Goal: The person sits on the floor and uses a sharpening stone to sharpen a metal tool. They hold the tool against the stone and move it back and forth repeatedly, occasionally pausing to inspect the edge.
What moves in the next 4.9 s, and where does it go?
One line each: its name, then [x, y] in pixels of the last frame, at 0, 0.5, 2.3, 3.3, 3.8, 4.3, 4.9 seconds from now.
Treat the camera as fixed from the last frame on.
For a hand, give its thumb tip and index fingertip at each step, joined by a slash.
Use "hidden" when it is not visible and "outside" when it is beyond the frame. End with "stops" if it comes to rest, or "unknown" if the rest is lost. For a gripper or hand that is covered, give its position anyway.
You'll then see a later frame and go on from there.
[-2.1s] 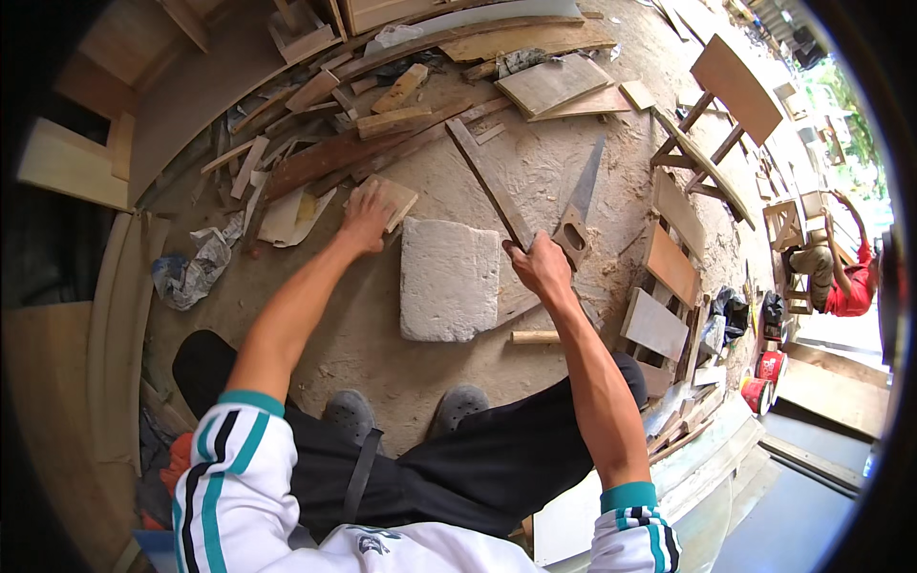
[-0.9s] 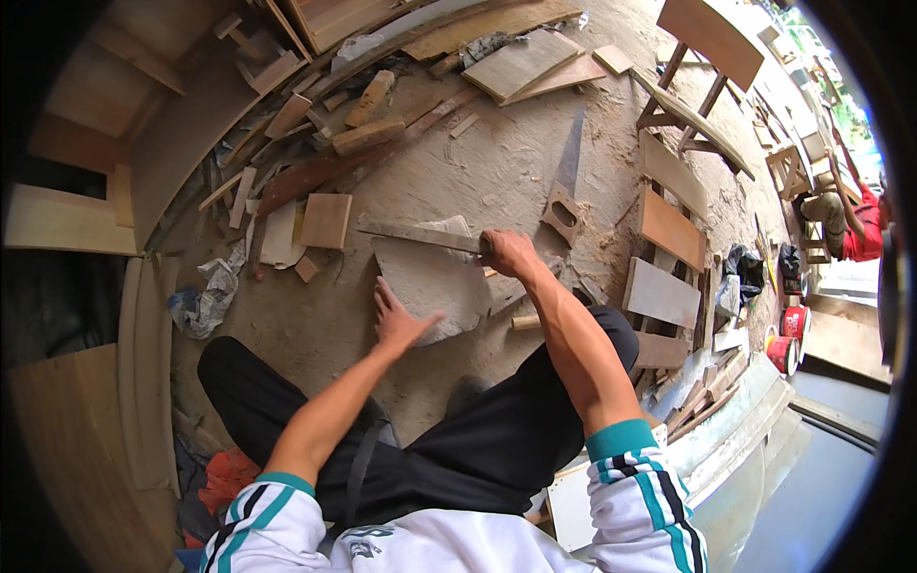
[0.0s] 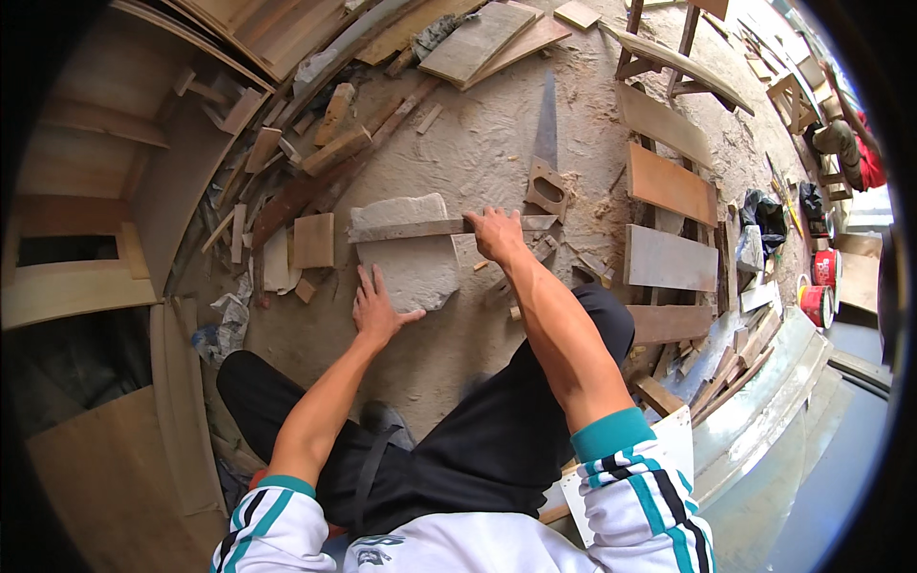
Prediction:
long dark wooden strip: [453, 226] [458, 226] [464, 222] [478, 219] stops
hand saw with wooden handle: [546, 155] [546, 155] [573, 160] [489, 228] [463, 252] [475, 251] [463, 257]
left hand: [421, 315]/[372, 267] [429, 220]/[408, 196] [446, 238]/[440, 219] [456, 237]/[451, 215] [454, 223]/[450, 213] stops
right hand: [483, 230]/[467, 214] [477, 224]/[468, 210] [579, 190]/[592, 189] [498, 269]/[498, 293] [477, 300]/[487, 314] [485, 303]/[487, 314] [468, 313]/[479, 326]

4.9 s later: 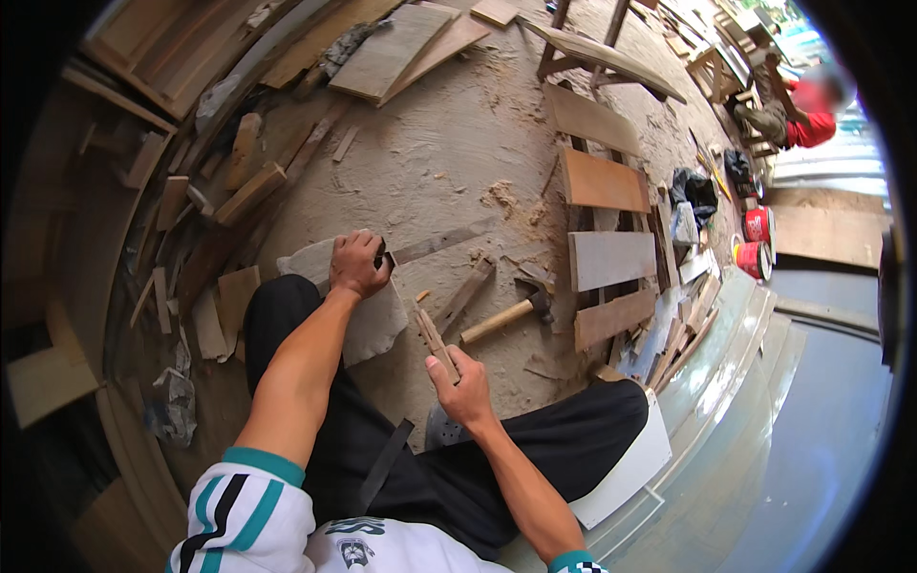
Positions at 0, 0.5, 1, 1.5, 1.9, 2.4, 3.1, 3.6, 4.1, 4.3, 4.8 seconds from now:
hand saw with wooden handle: [414, 305] [413, 312] [413, 311] [418, 310] [419, 322] [426, 335] [417, 313] [421, 321] [417, 300] [428, 328] [428, 316]
left hand: [385, 259]/[380, 247] [378, 259]/[374, 246] [381, 258]/[376, 248] [386, 259]/[379, 250] [379, 247]/[370, 230] [370, 243]/[358, 231] [368, 244]/[357, 233] [366, 243]/[354, 233] [371, 243]/[359, 232] [369, 245]/[357, 233] [379, 245]/[360, 232]
right hand: [429, 360]/[441, 367] [428, 377]/[440, 385] [432, 371]/[440, 379] [435, 374]/[440, 380] [439, 379]/[443, 386] [445, 392]/[450, 398] [442, 380]/[448, 388] [440, 381]/[446, 389] [437, 361]/[442, 370] [450, 382]/[453, 393] [460, 384]/[462, 392]

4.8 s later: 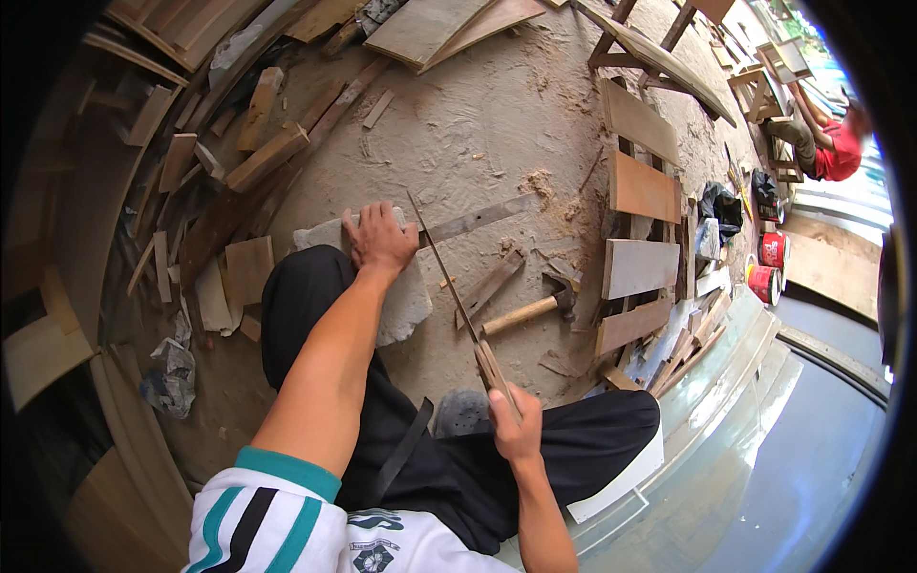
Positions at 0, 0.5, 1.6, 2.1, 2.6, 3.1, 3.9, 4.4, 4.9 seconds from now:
hand saw with wooden handle: [463, 312] [454, 288] [458, 321] [449, 291] [450, 299] [459, 312] [461, 320] [454, 306] [452, 301]
right hand: [489, 387]/[488, 393] [471, 360]/[471, 369] [472, 381]/[472, 384] [462, 369]/[466, 378] [473, 367]/[468, 381] [489, 375]/[488, 407] [486, 373]/[491, 405] [484, 374]/[482, 406] [468, 352]/[470, 383]

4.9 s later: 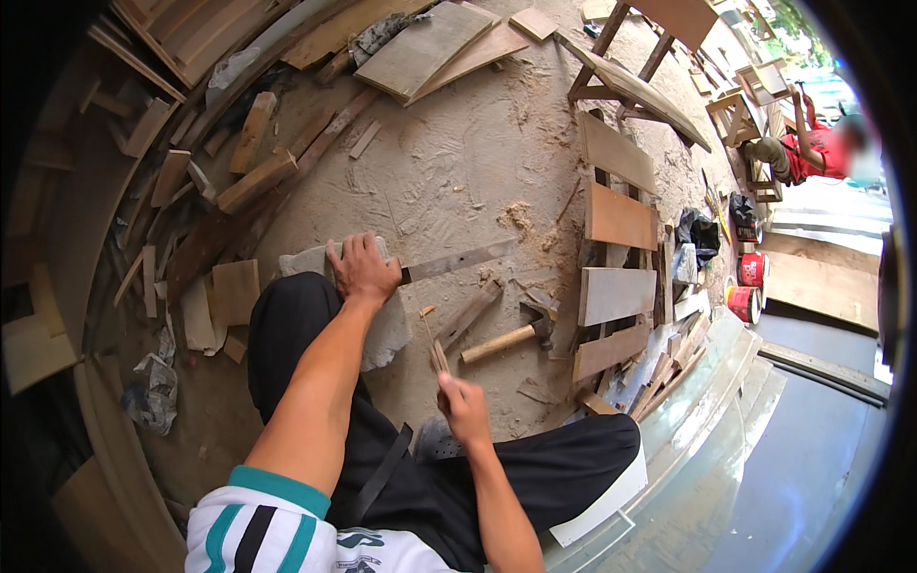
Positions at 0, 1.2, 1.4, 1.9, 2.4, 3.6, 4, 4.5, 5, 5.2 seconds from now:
long dark wooden strip: [427, 269] [418, 266] [406, 264] [406, 266] [414, 265] [412, 265] [412, 266] [428, 269] [422, 267] [421, 267]
hand saw with wooden handle: [427, 328] [417, 311] [420, 342] [422, 351] [414, 310] [414, 319] [417, 325] [421, 303] [426, 333] [430, 343]
right hand: [443, 377]/[446, 408] [432, 368]/[432, 396] [442, 402]/[441, 427] [441, 400]/[443, 428] [431, 366]/[436, 396] [433, 376]/[435, 402] [437, 371]/[439, 398] [437, 355]/[439, 387] [447, 386]/[452, 417] [453, 391]/[456, 423]

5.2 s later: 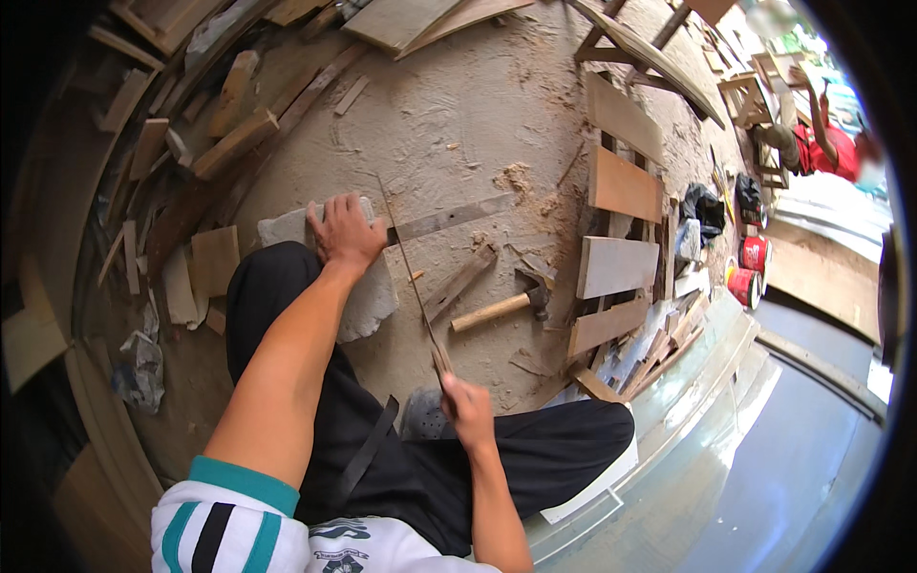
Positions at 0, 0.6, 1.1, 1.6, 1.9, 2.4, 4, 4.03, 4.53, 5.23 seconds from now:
long dark wooden strip: [415, 229] [406, 227] [400, 225] [409, 228] [395, 222] [417, 229] [419, 233] [417, 232] [413, 232] [420, 229]
hand saw with wooden handle: [423, 312] [413, 304] [415, 328] [413, 292] [417, 328] [414, 287] [422, 297] [416, 285] [422, 311] [416, 289]
right hand: [445, 366]/[447, 399] [434, 359]/[435, 388] [430, 381]/[429, 403] [429, 351]/[429, 379] [432, 383]/[433, 405] [430, 341]/[433, 372] [438, 362]/[438, 397] [433, 344]/[432, 378] [441, 366]/[440, 406] [424, 340]/[426, 375]

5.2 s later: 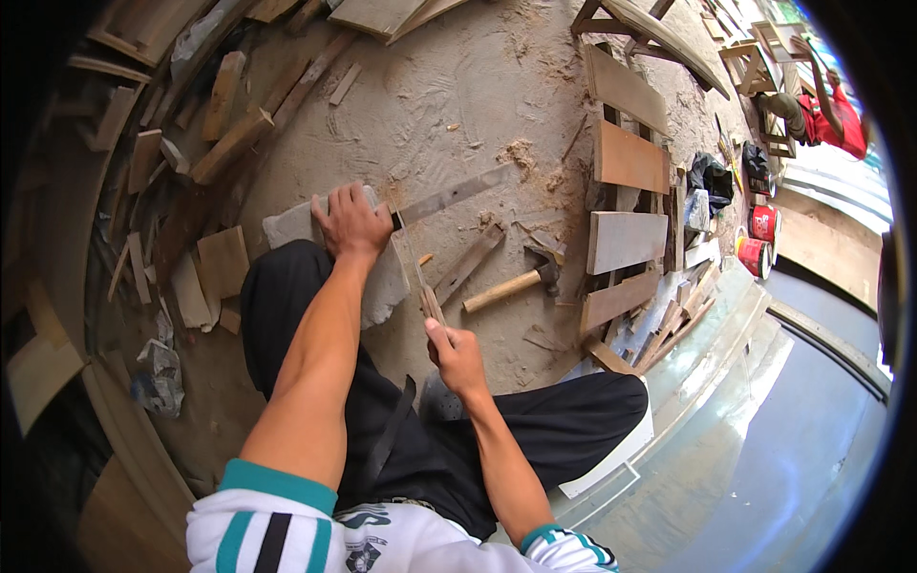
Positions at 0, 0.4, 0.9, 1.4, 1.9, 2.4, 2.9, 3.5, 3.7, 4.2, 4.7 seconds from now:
hand saw with wooden handle: [418, 272] [425, 272] [422, 284] [435, 319] [431, 298] [419, 264] [419, 292] [425, 277] [414, 282] [432, 324] [432, 309]
right hand: [431, 322]/[435, 356] [443, 316]/[447, 355] [443, 338]/[451, 372] [460, 375]/[465, 405] [449, 344]/[456, 376] [437, 310]/[441, 343] [441, 355]/[446, 382] [448, 317]/[454, 353] [434, 342]/[441, 376] [455, 386]/[456, 418] [460, 374]/[464, 411]

